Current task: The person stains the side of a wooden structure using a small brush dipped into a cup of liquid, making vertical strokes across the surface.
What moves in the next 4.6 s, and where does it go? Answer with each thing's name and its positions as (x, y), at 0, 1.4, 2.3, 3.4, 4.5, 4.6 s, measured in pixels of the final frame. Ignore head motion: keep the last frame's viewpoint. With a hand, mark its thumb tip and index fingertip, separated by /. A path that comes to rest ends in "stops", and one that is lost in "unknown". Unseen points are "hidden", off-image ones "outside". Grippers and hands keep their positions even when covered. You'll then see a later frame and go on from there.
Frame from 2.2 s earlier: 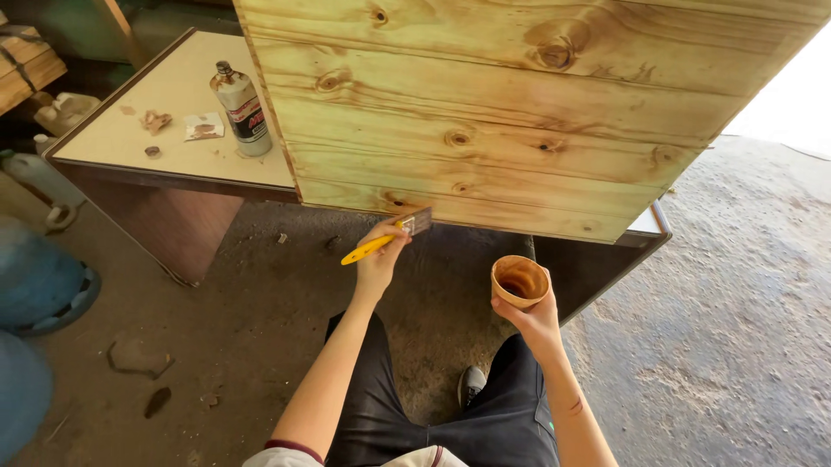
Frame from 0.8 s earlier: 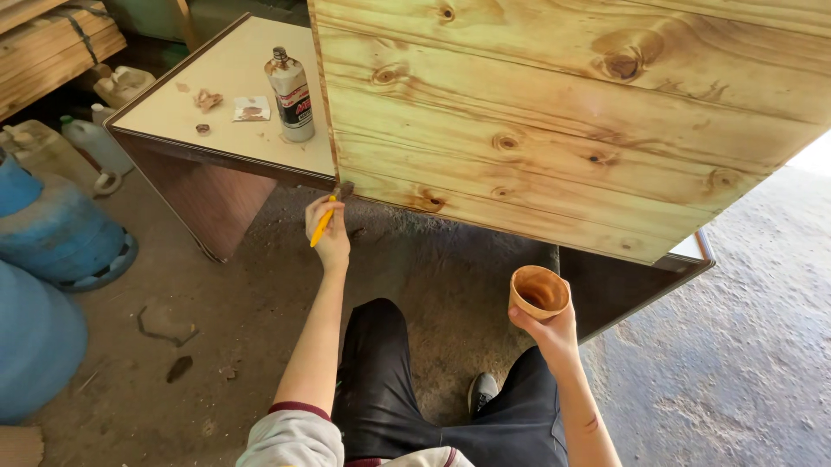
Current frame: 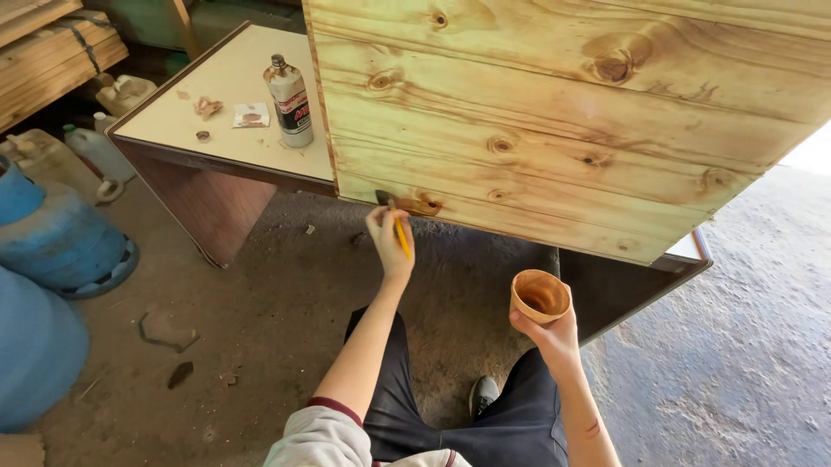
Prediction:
yellow-handled paintbrush: (395, 222) (421, 231) (338, 226) (462, 246) (338, 216) (344, 221)
stained paper cup: (540, 298) (535, 284) (529, 285) stops
left hand: (413, 214)/(403, 221) (425, 227)/(427, 229) (345, 223)/(346, 224) (469, 247)/(471, 249) (343, 213)/(346, 213) (350, 219)/(353, 218)
right hand: (508, 314)/(540, 283) (501, 301)/(533, 268) (498, 303)/(528, 270) (504, 306)/(536, 273) (499, 307)/(529, 275) (499, 307)/(530, 275)

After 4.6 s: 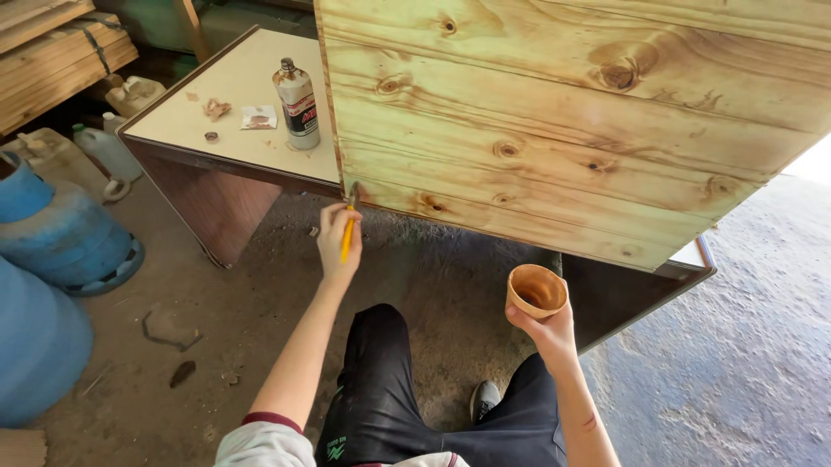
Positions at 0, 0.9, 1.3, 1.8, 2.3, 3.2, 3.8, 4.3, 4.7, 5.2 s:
yellow-handled paintbrush: (351, 222) (467, 252) (433, 237) (354, 223) (319, 224) (390, 233) (398, 225) (333, 207) (320, 212) (380, 215)
left hand: (356, 221)/(359, 219) (475, 257)/(478, 257) (439, 236)/(441, 235) (360, 220)/(362, 219) (327, 219)/(329, 219) (397, 232)/(400, 231) (403, 223)/(407, 223) (338, 204)/(341, 202) (326, 211)/(329, 209) (390, 214)/(392, 208)

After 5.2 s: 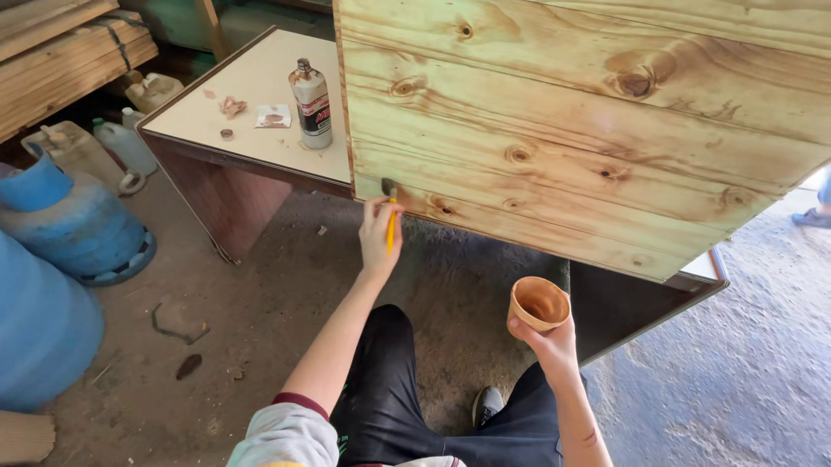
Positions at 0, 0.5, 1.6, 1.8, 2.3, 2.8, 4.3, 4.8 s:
yellow-handled paintbrush: (391, 215) (459, 235) (330, 202) (318, 203) (329, 197) (319, 146) (323, 195) (299, 89)
stained paper cup: (538, 306) (545, 308) (539, 306) (539, 306) (536, 304) (521, 298) (451, 246) (451, 248)
left hand: (401, 215)/(403, 208) (468, 238)/(471, 236) (337, 199)/(340, 198) (327, 202)/(330, 199) (341, 188)/(340, 187) (332, 135)/(326, 135) (336, 185)/(332, 181) (306, 74)/(301, 71)
right hand: (511, 320)/(538, 289) (517, 322)/(546, 291) (512, 322)/(540, 289) (512, 321)/(539, 288) (509, 320)/(536, 287) (495, 314)/(520, 281) (424, 272)/(448, 231) (426, 274)/(448, 233)

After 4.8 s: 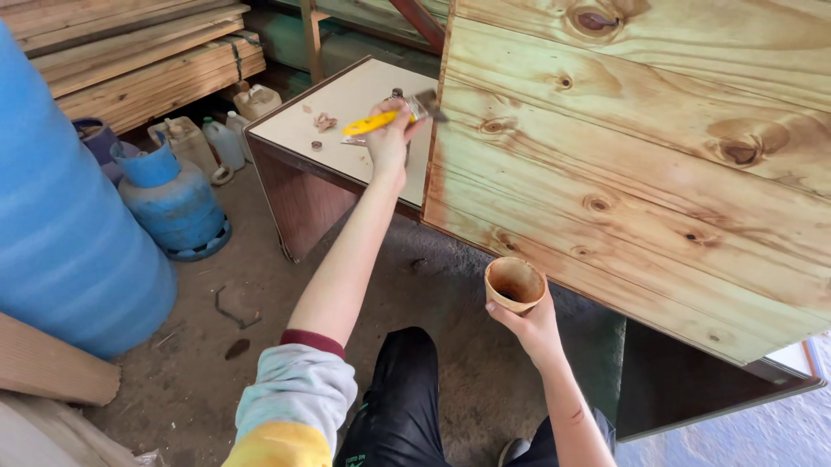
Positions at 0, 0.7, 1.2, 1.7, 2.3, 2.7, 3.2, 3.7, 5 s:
yellow-handled paintbrush: (395, 117) (396, 195) (388, 220) (398, 159) (412, 144) (393, 194) (391, 236) (403, 184) (416, 178)
stained paper cup: (514, 285) (517, 291) (514, 293) (523, 297) (529, 304) (539, 316) (543, 321) (541, 319) (535, 319)
left hand: (404, 104)/(400, 101) (403, 186)/(399, 185) (401, 214)/(397, 210) (409, 147)/(405, 143) (421, 137)/(415, 136) (399, 182)/(394, 182) (402, 227)/(398, 225) (416, 173)/(410, 173) (425, 170)/(418, 170)
right hand: (485, 306)/(513, 270) (489, 313)/(517, 273) (487, 314)/(515, 274) (494, 320)/(522, 280) (500, 324)/(529, 289) (509, 333)/(538, 301) (514, 339)/(542, 306) (511, 336)/(539, 305) (509, 336)/(534, 304)

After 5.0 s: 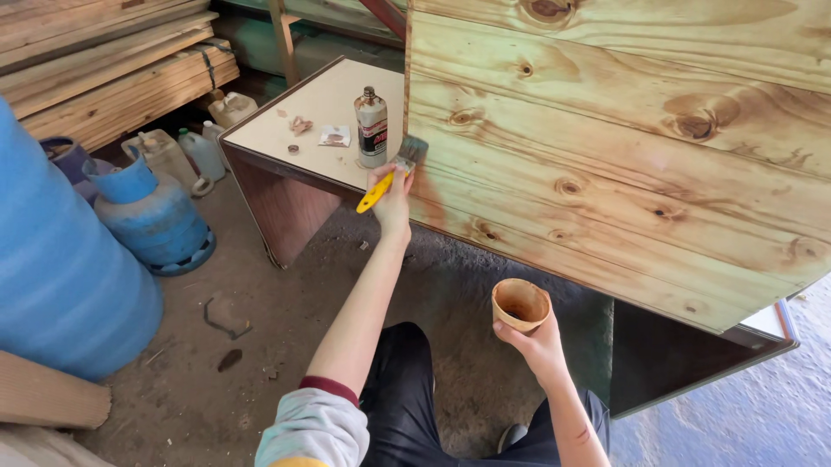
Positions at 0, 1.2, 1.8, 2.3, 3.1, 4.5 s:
yellow-handled paintbrush: (393, 175) (395, 236) (450, 246) (511, 268) (446, 266) (403, 262)
stained paper cup: (519, 306) (530, 308) (544, 320) (559, 327) (563, 327) (511, 296)
left hand: (402, 167)/(395, 167) (402, 230)/(400, 230) (458, 249)/(458, 248) (519, 272)/(519, 272) (460, 261)/(460, 255) (409, 258)/(421, 270)
right hand: (494, 324)/(518, 291) (501, 328)/(528, 293) (515, 336)/(542, 305) (528, 342)/(558, 312) (531, 342)/(560, 313) (486, 316)/(510, 282)

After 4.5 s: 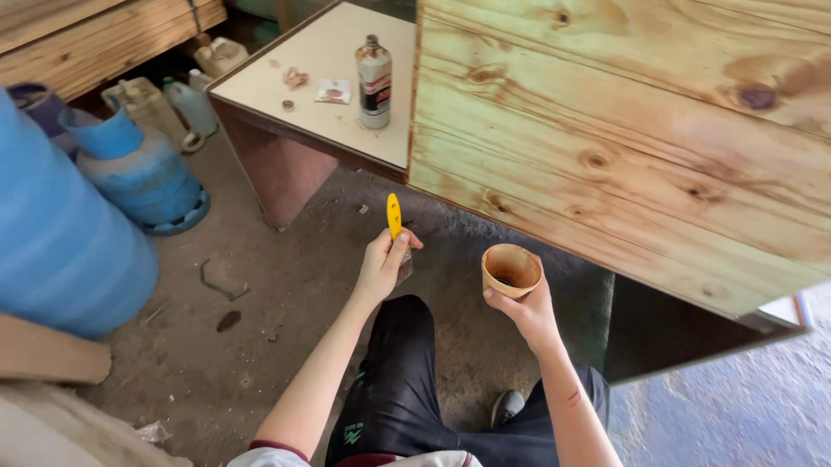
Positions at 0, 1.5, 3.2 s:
yellow-handled paintbrush: (397, 236) (293, 62) (319, 90)
stained paper cup: (510, 272) (359, 87) (357, 96)
left hand: (404, 232)/(416, 244) (299, 60)/(297, 60) (317, 104)/(314, 108)
right hand: (484, 293)/(510, 258) (341, 101)/(369, 78) (357, 128)/(382, 112)

